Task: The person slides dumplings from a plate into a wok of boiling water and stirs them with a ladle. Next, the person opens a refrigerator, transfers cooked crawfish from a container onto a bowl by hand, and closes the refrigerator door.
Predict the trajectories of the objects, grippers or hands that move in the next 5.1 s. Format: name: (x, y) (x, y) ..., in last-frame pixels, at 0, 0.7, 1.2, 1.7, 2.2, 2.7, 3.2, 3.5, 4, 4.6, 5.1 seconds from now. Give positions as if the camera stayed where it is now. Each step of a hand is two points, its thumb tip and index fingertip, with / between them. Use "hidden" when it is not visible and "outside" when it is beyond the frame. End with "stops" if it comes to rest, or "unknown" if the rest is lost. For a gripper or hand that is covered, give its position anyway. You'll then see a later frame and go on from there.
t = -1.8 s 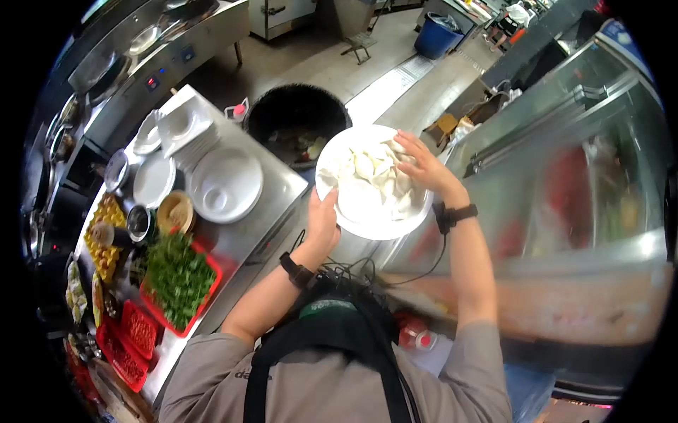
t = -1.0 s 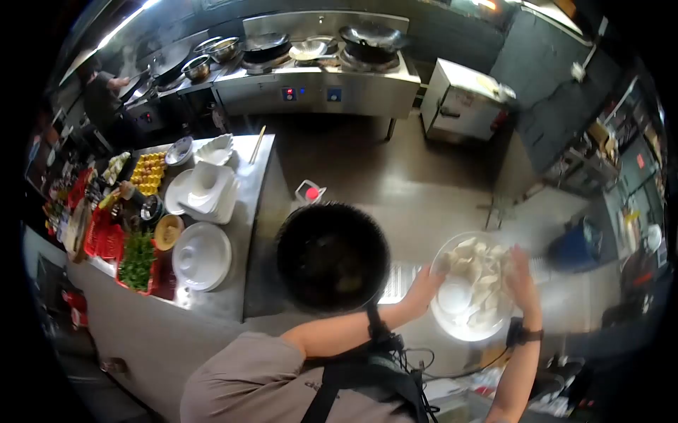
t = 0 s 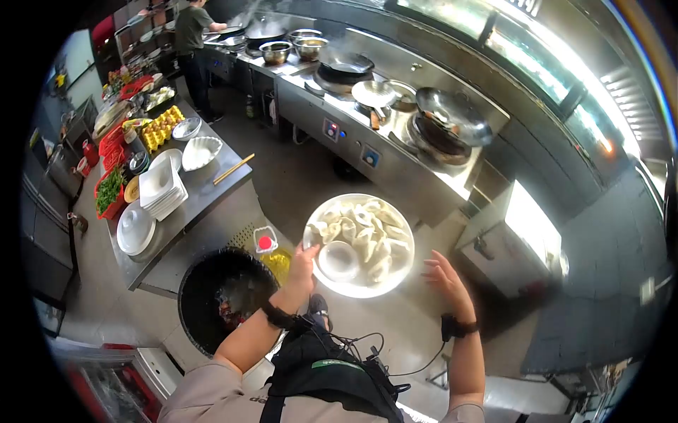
white dumpling plate with sauce well: (359, 245) (329, 103) (328, 74) (323, 71) (308, 65) (276, 78) stops
batch of white dumplings: (367, 236) (331, 100) (327, 73) (336, 72) stops
steel ladle with wooden handle: hidden hidden (398, 101) (398, 101) (398, 101) (397, 100) (389, 86) (392, 79) (404, 77) (392, 82) (384, 63)
left hand: (317, 246)/(320, 239) (317, 84)/(317, 84) (323, 59)/(323, 57) (322, 47)/(322, 49) (299, 47)/(301, 46) (273, 66)/(270, 66) (265, 69)/(267, 72) (267, 60)/(269, 68) (257, 66)/(260, 75) (246, 86)/(250, 96) (245, 89)/(248, 99)
right hand: (437, 268)/(434, 253) (404, 123)/(400, 121) (398, 94)/(396, 94) (384, 73)/(388, 72) (392, 80)/(394, 84) (390, 85)/(391, 85) (381, 69)/(382, 69) (381, 61)/(382, 60) (392, 61)/(393, 61) (380, 66)/(381, 66) (371, 45)/(372, 45)

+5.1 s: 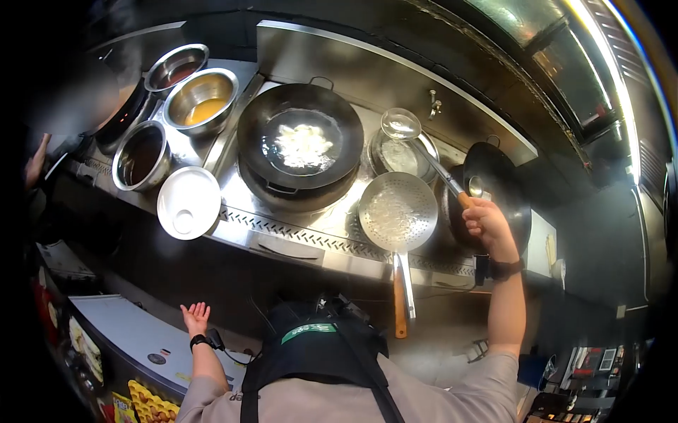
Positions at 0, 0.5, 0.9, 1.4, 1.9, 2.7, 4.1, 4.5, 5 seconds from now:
steel ladle with wooden handle: (435, 164) (403, 146) (439, 172) (433, 179) (421, 164) (436, 167) (391, 163) (423, 158) (420, 183)
left hand: (179, 305)/(194, 304) (181, 305)/(196, 303) (180, 318)/(195, 315) (180, 314)/(194, 313) (182, 316)/(196, 315) (183, 326)/(198, 324) stops
right hand: (468, 212)/(463, 201) (448, 206)/(442, 186) (459, 209)/(459, 200) (450, 212)/(453, 209) (456, 215)/(449, 200) (459, 207)/(456, 196) (437, 216)/(432, 195) (455, 208)/(451, 193) (436, 213)/(435, 210)

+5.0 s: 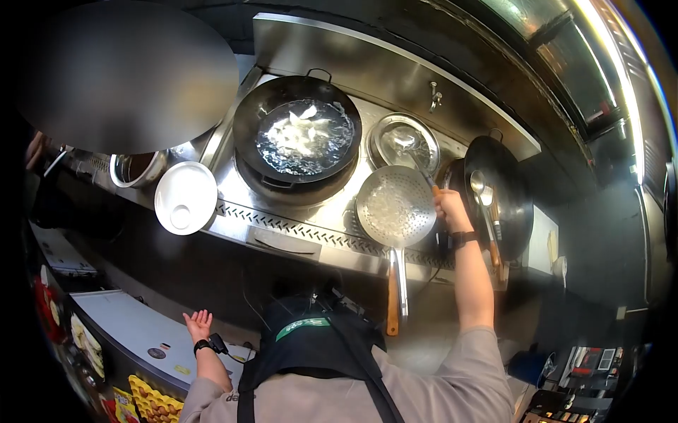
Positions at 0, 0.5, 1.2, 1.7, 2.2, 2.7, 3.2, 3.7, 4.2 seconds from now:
steel ladle with wooden handle: (420, 169) (437, 162) (390, 150) (444, 188) (468, 240) hidden hidden hidden hidden
left hand: (182, 312)/(196, 311) (184, 312)/(198, 310) (183, 313)/(198, 312) (228, 297)/(230, 298) (351, 354)/(357, 347) (448, 402)/(449, 398) (507, 393)/(509, 393) outside outside
right hand: (437, 200)/(435, 197) (467, 206)/(463, 197) (439, 206)/(435, 183) (455, 206)/(455, 204) (456, 352)/(464, 345) (425, 419)/(429, 417) outside outside outside

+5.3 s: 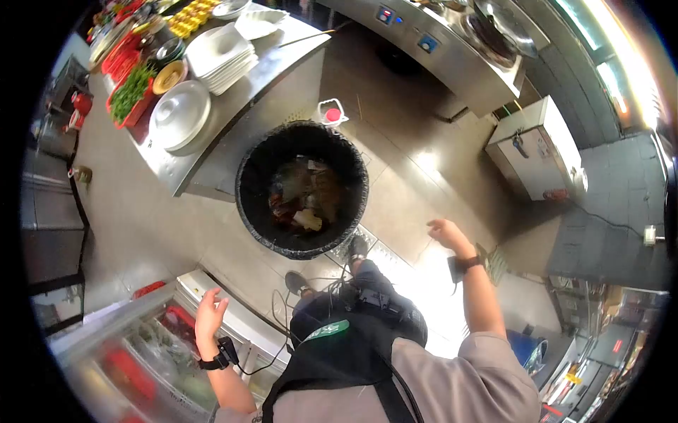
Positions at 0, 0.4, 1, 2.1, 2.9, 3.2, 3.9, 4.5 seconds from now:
single wooden chopstick: (359, 106) (359, 106) (359, 106) (359, 106) (353, 101) (346, 39) (311, 29) (373, 58)
left hand: (225, 302)/(217, 291) (310, 277)/(296, 273) (401, 234)/(398, 243) (424, 186)/(427, 192) (423, 188)/(420, 189) (443, 173)/(444, 170) (478, 151)/(482, 152) (479, 271)/(482, 272)
right hand: (432, 233)/(430, 225) (480, 174)/(478, 172) (419, 81)/(419, 81) (370, 103)/(371, 103) (359, 108)/(361, 108) (359, 50)/(360, 50) (315, 28)/(313, 27) (396, 136)/(393, 135)

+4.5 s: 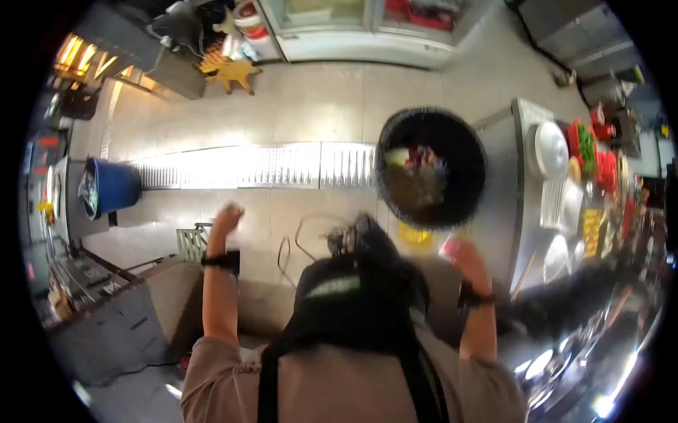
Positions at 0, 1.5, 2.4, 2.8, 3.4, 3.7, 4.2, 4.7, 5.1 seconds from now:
left hand: (243, 213)/(236, 216) (519, 23)/(517, 25) (593, 69)/(590, 69) (594, 66)/(592, 65) (621, 102)/(621, 103) (626, 113)/(626, 113) (636, 136)/(635, 136) (641, 153)/(641, 153) (644, 166)/(643, 166)
right hand: (451, 248)/(451, 248) (502, 41)/(500, 43) (584, 89)/(579, 86) (606, 97)/(603, 93) (625, 120)/(621, 120) (631, 128)/(628, 128) (639, 147)/(637, 146) (641, 161)/(639, 161) (645, 170)/(643, 172)

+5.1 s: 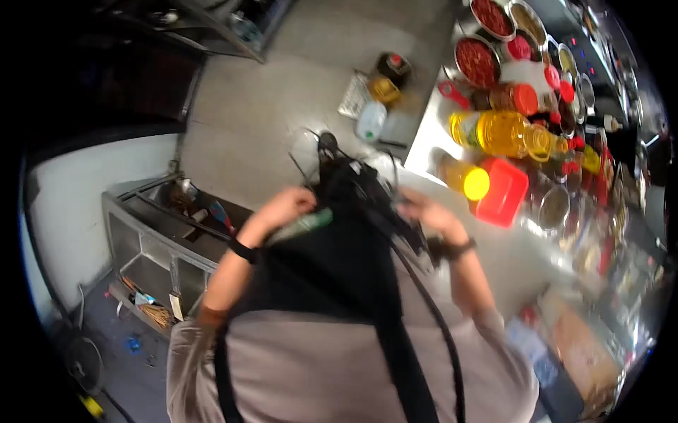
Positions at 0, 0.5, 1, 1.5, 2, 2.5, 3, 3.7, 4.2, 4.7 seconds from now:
left hand: (311, 214)/(312, 211) (229, 77)/(232, 75) (213, 18)/(219, 17) outside outside outside outside outside unknown
right hand: (402, 216)/(399, 195) (304, 80)/(316, 79) (267, 30)/(280, 13) outside outside outside outside outside outside outside

